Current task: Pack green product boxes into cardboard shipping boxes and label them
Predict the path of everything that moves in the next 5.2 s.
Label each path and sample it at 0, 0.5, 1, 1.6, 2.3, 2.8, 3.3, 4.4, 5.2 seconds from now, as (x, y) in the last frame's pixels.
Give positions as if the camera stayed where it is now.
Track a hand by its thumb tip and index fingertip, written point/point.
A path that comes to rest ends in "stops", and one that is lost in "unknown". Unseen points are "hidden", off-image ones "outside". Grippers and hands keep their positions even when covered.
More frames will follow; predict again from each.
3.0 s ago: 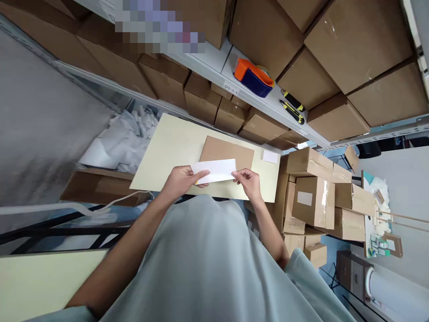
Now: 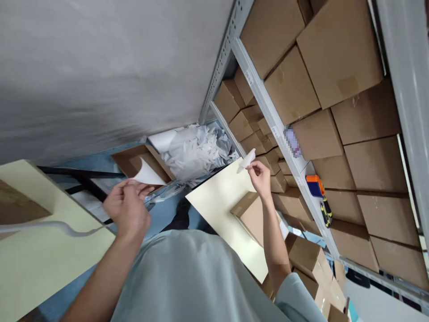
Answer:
white adhesive label: (147, 175) (176, 187) (272, 216) (297, 253) (284, 243) (292, 241) (276, 227) (271, 223) (269, 222)
left hand: (140, 183)/(132, 184) (174, 183)/(174, 185) (251, 221)/(258, 223) (276, 258)/(281, 263) (272, 233)/(268, 222) (272, 231)/(268, 231) (261, 217)/(258, 218) (256, 214)/(252, 214) (257, 212)/(250, 211)
right hand: (248, 166)/(247, 168) (219, 137)/(222, 139) (270, 201)/(262, 206) (280, 245)/(274, 243) (267, 242)/(264, 240) (276, 239)/(270, 239) (268, 226)/(266, 226) (264, 223)/(262, 224) (263, 222)/(261, 223)

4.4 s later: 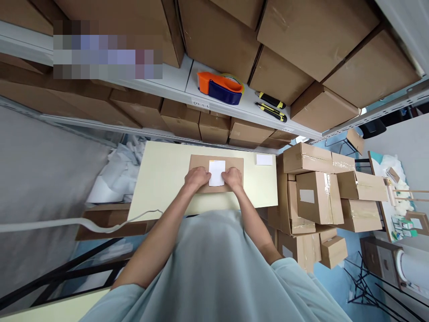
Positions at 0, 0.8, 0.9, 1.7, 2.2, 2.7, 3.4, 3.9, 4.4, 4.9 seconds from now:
brown cardboard shipping box: (216, 174) (216, 174) (216, 174) (216, 174) (216, 174) (216, 174) (216, 174) (216, 174) (210, 174) (185, 174)
white adhesive label: (217, 173) (217, 173) (217, 173) (217, 173) (215, 174) (215, 174) (215, 174) (215, 174) (212, 173) (184, 170)
left hand: (208, 175)/(207, 177) (209, 173)/(206, 176) (209, 173)/(206, 176) (213, 183)/(212, 165) (217, 177)/(219, 163) (215, 176)/(216, 162) (213, 183)/(216, 169) (209, 183)/(208, 170) (189, 187)/(182, 177) (174, 158)/(139, 146)
right hand: (225, 175)/(223, 177) (224, 174)/(226, 176) (225, 175)/(226, 176) (218, 183)/(221, 163) (220, 172)/(222, 159) (218, 186)/(217, 173) (215, 184)/(216, 172) (219, 189)/(220, 176) (229, 196)/(236, 180) (207, 184)/(205, 181)

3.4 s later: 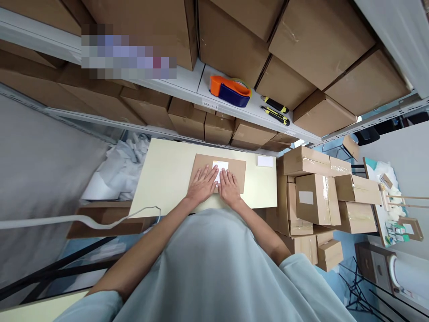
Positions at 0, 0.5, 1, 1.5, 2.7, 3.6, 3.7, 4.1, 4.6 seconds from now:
brown cardboard shipping box: (217, 174) (217, 174) (213, 172) (192, 171) (185, 165) stops
white adhesive label: (220, 173) (220, 173) (216, 171) (190, 167) stops
orange and blue tape dispenser: (230, 91) (230, 91) (230, 91) (230, 91) hidden (204, 169) (189, 175) (187, 184) (177, 204)
left hand: (216, 182)/(219, 168) (212, 181)/(211, 168) (192, 184)/(185, 175) (180, 155)/(148, 142) (214, 157)/(214, 152) (163, 181)/(158, 164) (149, 185)/(148, 167) (125, 206)/(142, 188) (111, 229)/(126, 225)
right hand: (218, 183)/(219, 171) (221, 187)/(223, 174) (231, 195)/(238, 179) (211, 181)/(210, 178) unknown

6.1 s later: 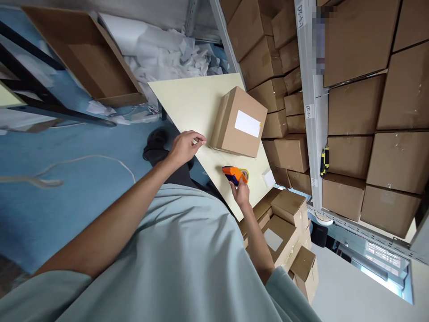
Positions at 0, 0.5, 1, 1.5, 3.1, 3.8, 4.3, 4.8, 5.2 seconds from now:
brown cardboard shipping box: (240, 123) (240, 123) (245, 124) (245, 125) (245, 138) (244, 145) (235, 128) (235, 129) (241, 144)
white adhesive label: (247, 123) (247, 123) (251, 125) (251, 126) (249, 141) (246, 147) (231, 129) (233, 129) (238, 142)
orange and blue tape dispenser: (235, 175) (236, 173) (235, 175) (233, 174) (225, 169) (259, 172) (224, 167) (238, 191) (250, 171)
left hand: (204, 142)/(206, 143) (208, 135)/(207, 129) (235, 147)/(225, 138) (230, 147)/(227, 139) (243, 147)/(239, 127) (241, 146)/(242, 132) (250, 153)/(245, 132) (241, 160)/(244, 138) (227, 171)/(242, 157)
right hand: (231, 182)/(236, 177) (230, 179)/(234, 178) (230, 180)/(234, 177) (228, 180)/(230, 179) (222, 175)/(223, 174) (255, 178)/(257, 176) (219, 175)/(217, 172) (235, 198)/(236, 195) (248, 178)/(248, 175)

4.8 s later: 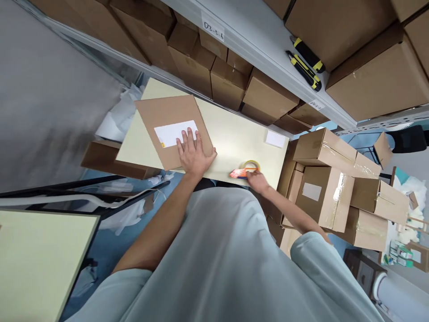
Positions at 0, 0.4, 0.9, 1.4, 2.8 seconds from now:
brown cardboard shipping box: (174, 132) (195, 139) (181, 142) (182, 142) (162, 139)
white adhesive label: (176, 133) (194, 138) (181, 141) (183, 141) (158, 125)
orange and blue tape dispenser: (245, 171) (242, 147) (232, 154) (244, 165) outside
left hand: (213, 150)/(197, 129) (210, 170)/(211, 147) (226, 141)/(226, 131) (226, 151)/(230, 145) (246, 56)/(257, 13)
right hand: (246, 178)/(248, 175) (244, 155)/(244, 151) (227, 162)/(229, 159) (246, 173)/(248, 170) (254, 12)/(255, 7)

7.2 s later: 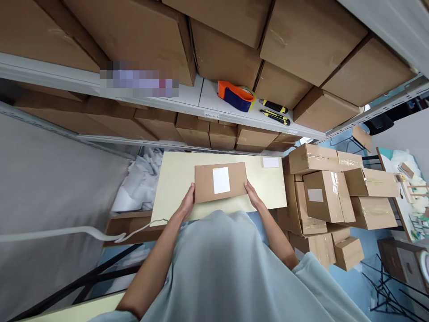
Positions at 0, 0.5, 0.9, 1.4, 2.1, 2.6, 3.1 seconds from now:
brown cardboard shipping box: (221, 182) (218, 182) (244, 189) (291, 245) (323, 271) (345, 260) (395, 274)
white adhesive label: (221, 180) (219, 181) (249, 178) (303, 231) (331, 258) (349, 245) hidden
left hand: (193, 181)/(203, 182) (193, 193)/(195, 191) (222, 194)/(219, 189) unknown
right hand: (244, 181)/(241, 176) (243, 191)/(243, 184) (265, 200)/(266, 185) (311, 279)/(311, 260) (347, 306)/(347, 290) (370, 278)/(366, 266) (420, 284)/(418, 273)

